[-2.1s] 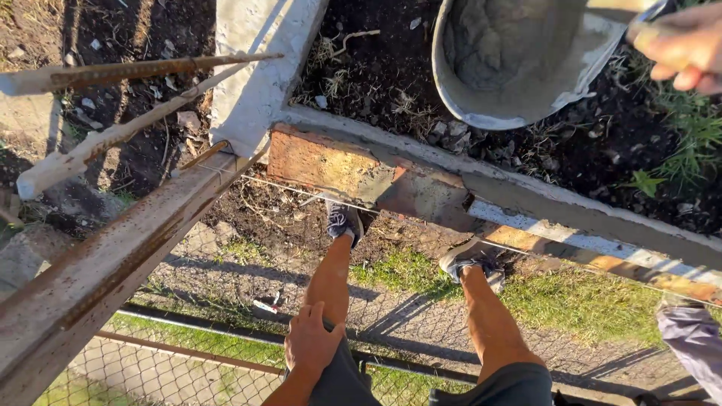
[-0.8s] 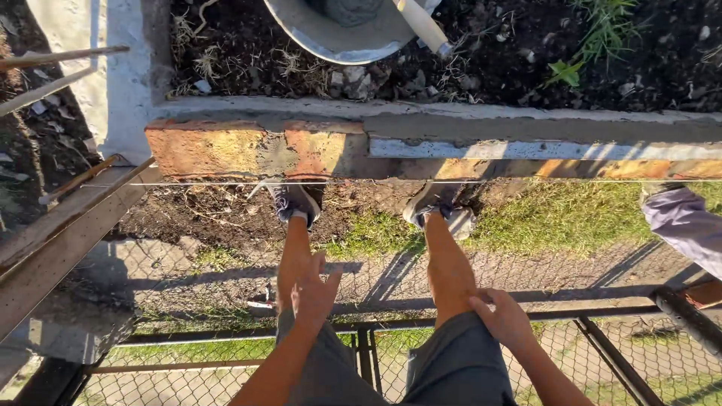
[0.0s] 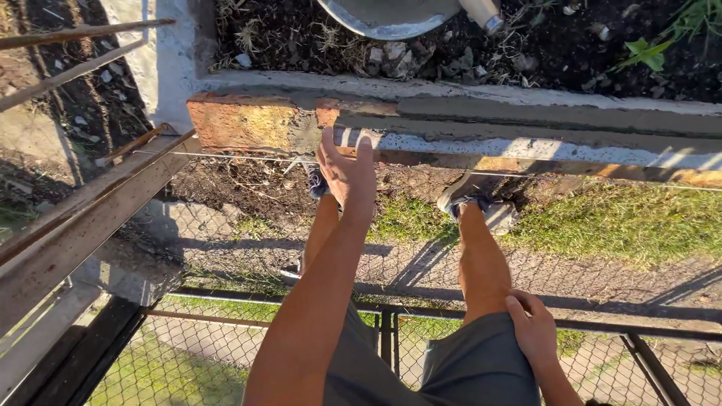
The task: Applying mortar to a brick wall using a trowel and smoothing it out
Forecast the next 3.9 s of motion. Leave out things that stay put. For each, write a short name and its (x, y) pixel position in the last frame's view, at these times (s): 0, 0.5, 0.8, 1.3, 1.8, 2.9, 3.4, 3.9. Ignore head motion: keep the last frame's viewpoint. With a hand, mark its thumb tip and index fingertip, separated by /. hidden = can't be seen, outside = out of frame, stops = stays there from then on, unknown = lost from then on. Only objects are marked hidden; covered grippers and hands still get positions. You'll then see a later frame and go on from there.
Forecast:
steel trowel with wooden handle: (479, 10) (479, 10) (479, 10) (479, 10) (479, 10) (479, 10) (479, 10) (522, 19)
long mortar-speckled straightedge: (536, 150) (394, 138) (394, 138) (411, 139) (430, 143) (414, 142) stops
left hand: (362, 141)/(329, 128) (266, 157)/(229, 153) (218, 144)/(171, 134) (206, 110)/(177, 106) (197, 114)/(187, 111) (205, 127)/(161, 116) (319, 292)/(304, 258) (327, 287)/(315, 266)

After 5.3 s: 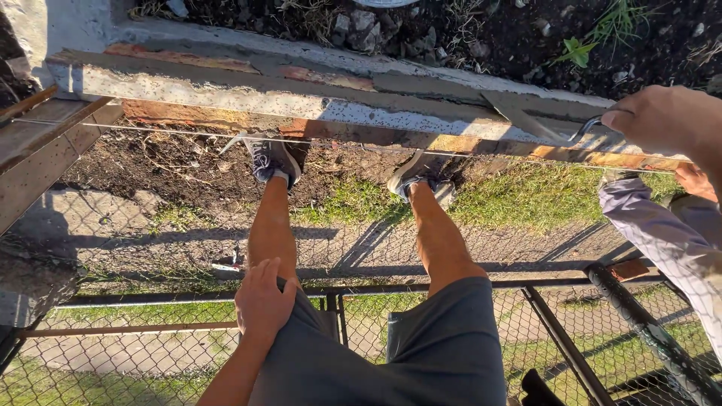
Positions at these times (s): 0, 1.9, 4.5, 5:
steel trowel with wooden handle: (544, 127) (543, 104) (489, 128) (458, 58)
left hand: (291, 280)/(276, 261) (86, 17)/outside (355, 159)/(381, 128) (362, 158)/(384, 125)
right hand: (602, 112)/(614, 120) (606, 96)/(608, 90) (541, 113)/(551, 109) unknown

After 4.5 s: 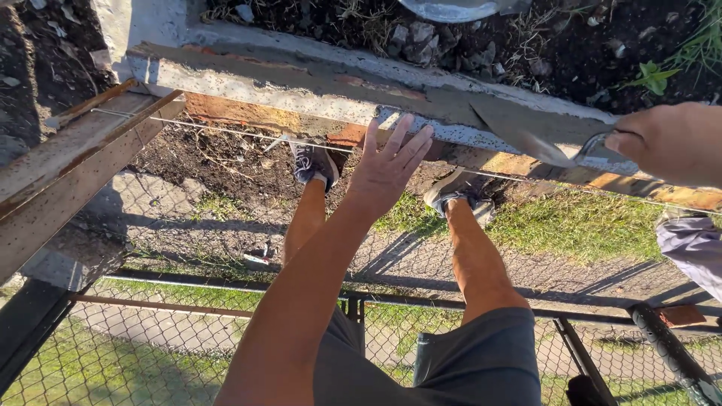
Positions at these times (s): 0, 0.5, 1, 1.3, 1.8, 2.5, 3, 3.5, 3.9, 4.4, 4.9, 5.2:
steel trowel with wooden handle: (547, 150) (524, 76) outside outside outside outside outside outside outside outside outside outside
left hand: (402, 168)/(431, 139) (408, 168)/(435, 137) (412, 170)/(436, 139) (409, 171)/(436, 139) (413, 171)/(435, 138) (402, 168)/(433, 136) (404, 171)/(436, 135) (407, 166)/(436, 133) (407, 169)/(434, 134) (404, 166)/(434, 135) (421, 164)/(440, 138) (377, 156)/(381, 111)

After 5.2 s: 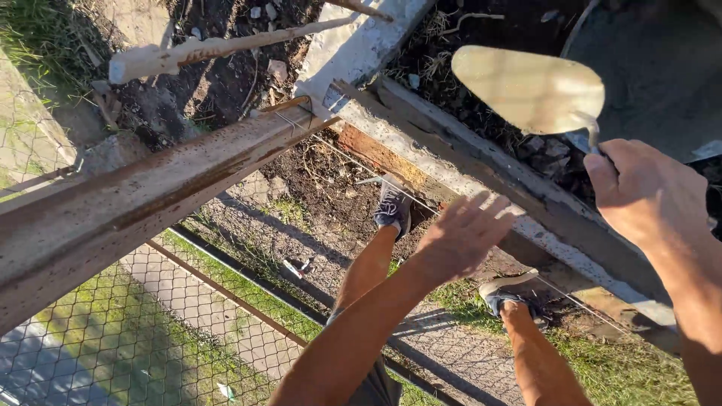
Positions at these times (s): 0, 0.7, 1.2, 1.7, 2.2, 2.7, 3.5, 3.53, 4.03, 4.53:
steel trowel with wooden handle: (553, 97) (437, 124) (428, 138) (427, 111) (459, 162) (720, 110) (630, 95) (630, 91) (674, 87) outside
left hand: (476, 244)/(505, 211) (401, 153)/(344, 107) (399, 152)/(341, 110) (397, 151)/(341, 107) (396, 153)/(341, 109) (400, 158)/(352, 112) (569, 155)/(550, 92) (569, 154)/(550, 92) (564, 141)/(556, 82) (412, 225)/(422, 203)
right hand: (587, 158)/(606, 166) (469, 112)/(484, 137) (455, 139)/(473, 154) (456, 116)/(470, 132) (491, 169)/(503, 175) outside (602, 139)/(593, 156) (600, 136)/(588, 150) (706, 134)/(664, 132) (678, 249)/(675, 231)

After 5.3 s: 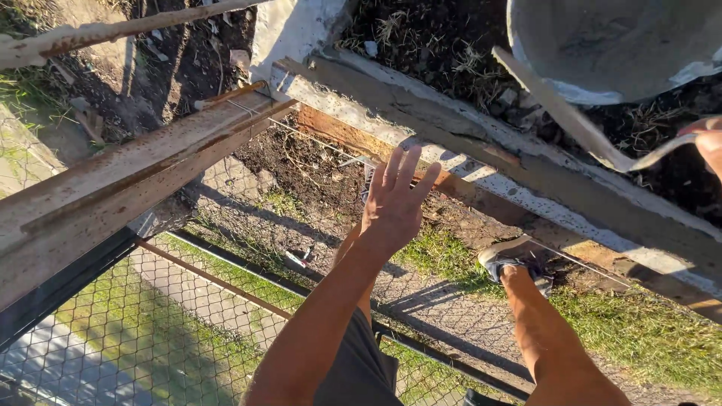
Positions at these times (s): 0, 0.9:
steel trowel with wooden handle: (592, 138) (523, 159)
left hand: (413, 200)/(434, 165) (393, 204)/(433, 159)
right hand: (638, 144)/(637, 145) (576, 155)/(605, 157)

